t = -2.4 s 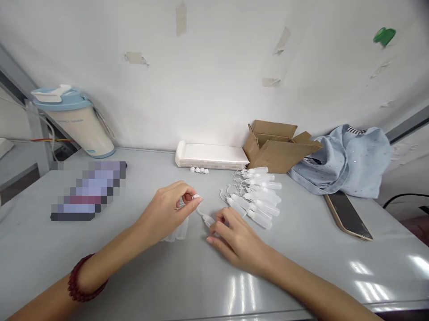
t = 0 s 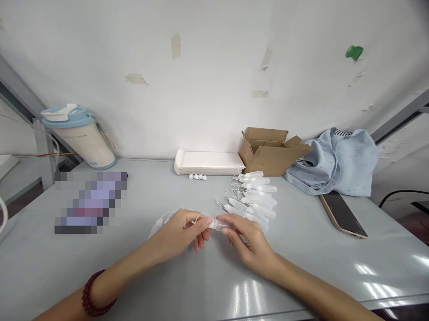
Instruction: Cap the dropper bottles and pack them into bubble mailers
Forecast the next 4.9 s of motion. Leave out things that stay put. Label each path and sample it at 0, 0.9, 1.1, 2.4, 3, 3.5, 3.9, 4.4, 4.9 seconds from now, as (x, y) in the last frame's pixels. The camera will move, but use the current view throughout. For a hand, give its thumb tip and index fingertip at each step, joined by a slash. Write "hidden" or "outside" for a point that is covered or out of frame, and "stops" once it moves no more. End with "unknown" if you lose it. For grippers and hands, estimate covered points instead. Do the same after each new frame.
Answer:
translucent dropper bottle: (222, 226) (223, 228) (222, 228) (226, 239) (223, 236) (225, 224) (233, 218) stops
small white bottle cap: (211, 223) (213, 227) (213, 227) (218, 238) (215, 235) (217, 223) (225, 213) stops
small white bottle cap: (191, 177) (191, 177) (191, 177) (191, 177) (191, 177) (191, 177) (191, 177) (192, 177) (182, 193)
left hand: (214, 217)/(207, 241) (213, 224)/(208, 241) (210, 230)/(215, 234) (216, 244)/(208, 251) (216, 239)/(204, 255) (212, 228)/(210, 226) (185, 179)/(185, 182) (189, 177)/(190, 179) (183, 193)/(181, 196)
right hand: (227, 229)/(215, 222) (229, 230)/(222, 224) (225, 226)/(221, 222) (224, 225)/(232, 236) (226, 232)/(224, 238) (227, 221)/(227, 226) (233, 215)/(229, 220) (230, 219)/(227, 224) (216, 240)/(208, 241)

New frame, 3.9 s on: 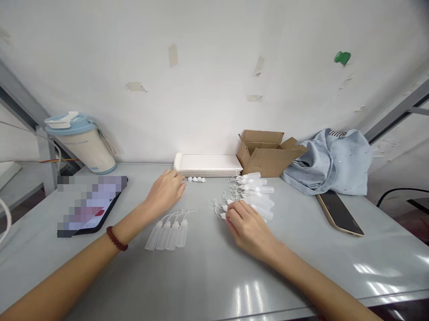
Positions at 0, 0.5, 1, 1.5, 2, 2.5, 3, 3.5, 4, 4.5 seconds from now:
translucent dropper bottle: (182, 235) (182, 235) (182, 235) (178, 233) (196, 228) (204, 222) (209, 231) (211, 225) (211, 222) (212, 220)
small white bottle cap: (190, 179) (191, 180) (181, 196) (178, 193) (181, 196) (197, 209) (202, 224) (202, 220) stops
left hand: (183, 182)/(184, 185) (188, 180)/(189, 181) (182, 195)/(180, 199) (182, 193)/(180, 196) (186, 197)/(182, 201) (202, 208)/(200, 212) (205, 222)/(204, 228) (204, 220)/(205, 225) (206, 222)/(209, 224) (207, 216)/(203, 239)
right hand: (231, 216)/(227, 221) (228, 220)/(225, 225) (215, 241)/(206, 243) (182, 231)/(191, 233) (201, 231)/(208, 234) (210, 223)/(214, 232) (212, 238)/(218, 241) (214, 220)/(209, 235) (213, 211)/(226, 226) (213, 220)/(216, 224)

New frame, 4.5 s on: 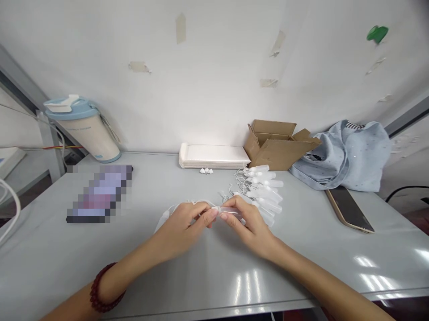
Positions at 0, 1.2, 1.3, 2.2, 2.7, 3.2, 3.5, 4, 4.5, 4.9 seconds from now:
translucent dropper bottle: (227, 213) (225, 218) (226, 217) (226, 214) (225, 221) (226, 226) (227, 224) (226, 218) (244, 195) hidden
small white bottle cap: (216, 210) (217, 217) (218, 217) (215, 212) (215, 218) (217, 226) (216, 222) (212, 217) (236, 186) hidden
left hand: (216, 208)/(211, 229) (217, 222)/(207, 232) (216, 216)/(205, 236) (215, 206)/(208, 230) (215, 218)/(207, 236) (219, 222)/(211, 248) (218, 225)/(211, 244) (213, 220)/(212, 227) (196, 181)/(197, 180) (200, 172)/(200, 176)
right hand: (222, 212)/(223, 215) (221, 208)/(232, 216) (222, 208)/(230, 218) (222, 213)/(221, 216) (221, 210)/(230, 231) (220, 220)/(230, 236) (219, 223)/(238, 234) (219, 219)/(230, 235) (240, 190)/(242, 190) (240, 192)/(243, 192)

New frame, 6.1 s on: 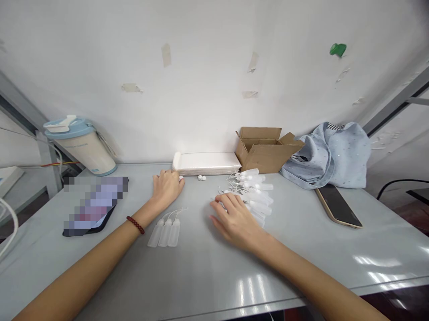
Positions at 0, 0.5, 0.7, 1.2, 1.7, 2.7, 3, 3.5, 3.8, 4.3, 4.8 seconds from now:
translucent dropper bottle: (174, 234) (174, 234) (177, 233) (185, 230) (206, 223) (208, 214) (209, 216) (209, 221) (212, 215) (210, 220) (212, 222)
small white bottle cap: (181, 177) (171, 185) (172, 188) (174, 189) (176, 194) (191, 209) (192, 211) (192, 219) (197, 212) (195, 218) (196, 218)
left hand: (181, 178)/(179, 180) (175, 187)/(173, 191) (176, 188)/(174, 192) (178, 190)/(176, 194) (182, 196)/(182, 198) (196, 213)/(195, 216) (198, 213)/(198, 218) (200, 213)/(191, 237) (202, 214)/(205, 223) (201, 212)/(194, 234) (205, 218)/(206, 232)
right hand: (214, 214)/(212, 207) (179, 255)/(174, 236) (178, 254)/(178, 238) (176, 255)/(183, 242) (207, 227)/(206, 230) (211, 216)/(200, 206) (210, 214)/(198, 214) (210, 226)/(201, 218) (212, 213)/(206, 215) (212, 218)/(210, 213) (212, 213)/(212, 214)

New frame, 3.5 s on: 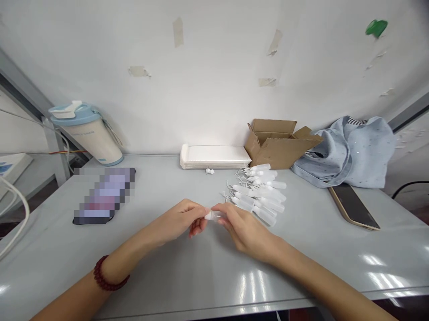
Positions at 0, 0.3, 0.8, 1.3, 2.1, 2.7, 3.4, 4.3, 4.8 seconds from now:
translucent dropper bottle: (219, 216) (222, 210) (221, 215) (223, 217) (222, 211) (223, 213) (227, 220) (228, 223) (230, 215)
small white bottle cap: (208, 215) (213, 208) (212, 213) (214, 213) (210, 210) (215, 212) (218, 221) (222, 223) (223, 215)
left hand: (211, 208)/(201, 232) (213, 209)/(215, 218) (213, 207)/(205, 228) (217, 213)/(216, 227) (214, 201)/(205, 227) (216, 214)/(212, 221) (218, 226)/(211, 236) (221, 221)/(212, 240) (220, 219)/(217, 221)
right hand: (221, 221)/(211, 212) (223, 208)/(216, 210) (223, 213)/(221, 208) (225, 208)/(223, 209) (225, 215)/(217, 208) (225, 203)/(231, 224) (223, 204)/(240, 220) (223, 213)/(232, 235) (230, 199)/(241, 216)

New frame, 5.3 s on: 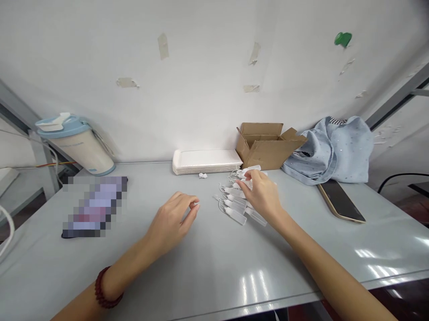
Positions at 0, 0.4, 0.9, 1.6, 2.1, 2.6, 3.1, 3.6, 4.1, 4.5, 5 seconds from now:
translucent dropper bottle: (167, 233) (167, 233) (167, 233) (167, 233) (167, 233) (167, 233) (168, 233) (194, 232) (208, 214) (211, 220) (210, 226)
small white bottle cap: (201, 175) (201, 175) (202, 175) (200, 177) (206, 179) (177, 193) (172, 189) (177, 192) (195, 210) (197, 210) (200, 216)
left hand: (196, 207)/(199, 207) (192, 184)/(195, 183) (201, 171)/(201, 175) (198, 178)/(198, 184) (206, 179)/(204, 183) (179, 194)/(176, 198) (173, 188)/(172, 191) (179, 192)/(176, 197) (197, 207)/(195, 217) (199, 207)/(200, 215) (199, 215)/(201, 220)
right hand: (239, 179)/(245, 179) (242, 178)/(244, 181) (238, 185)/(237, 188) (233, 192)/(231, 197) (232, 194)/(230, 199) (197, 232)/(199, 237) (165, 230)/(176, 223) (192, 238)/(202, 237) (209, 218)/(210, 214) (211, 226)/(201, 226) (209, 235)/(210, 245)

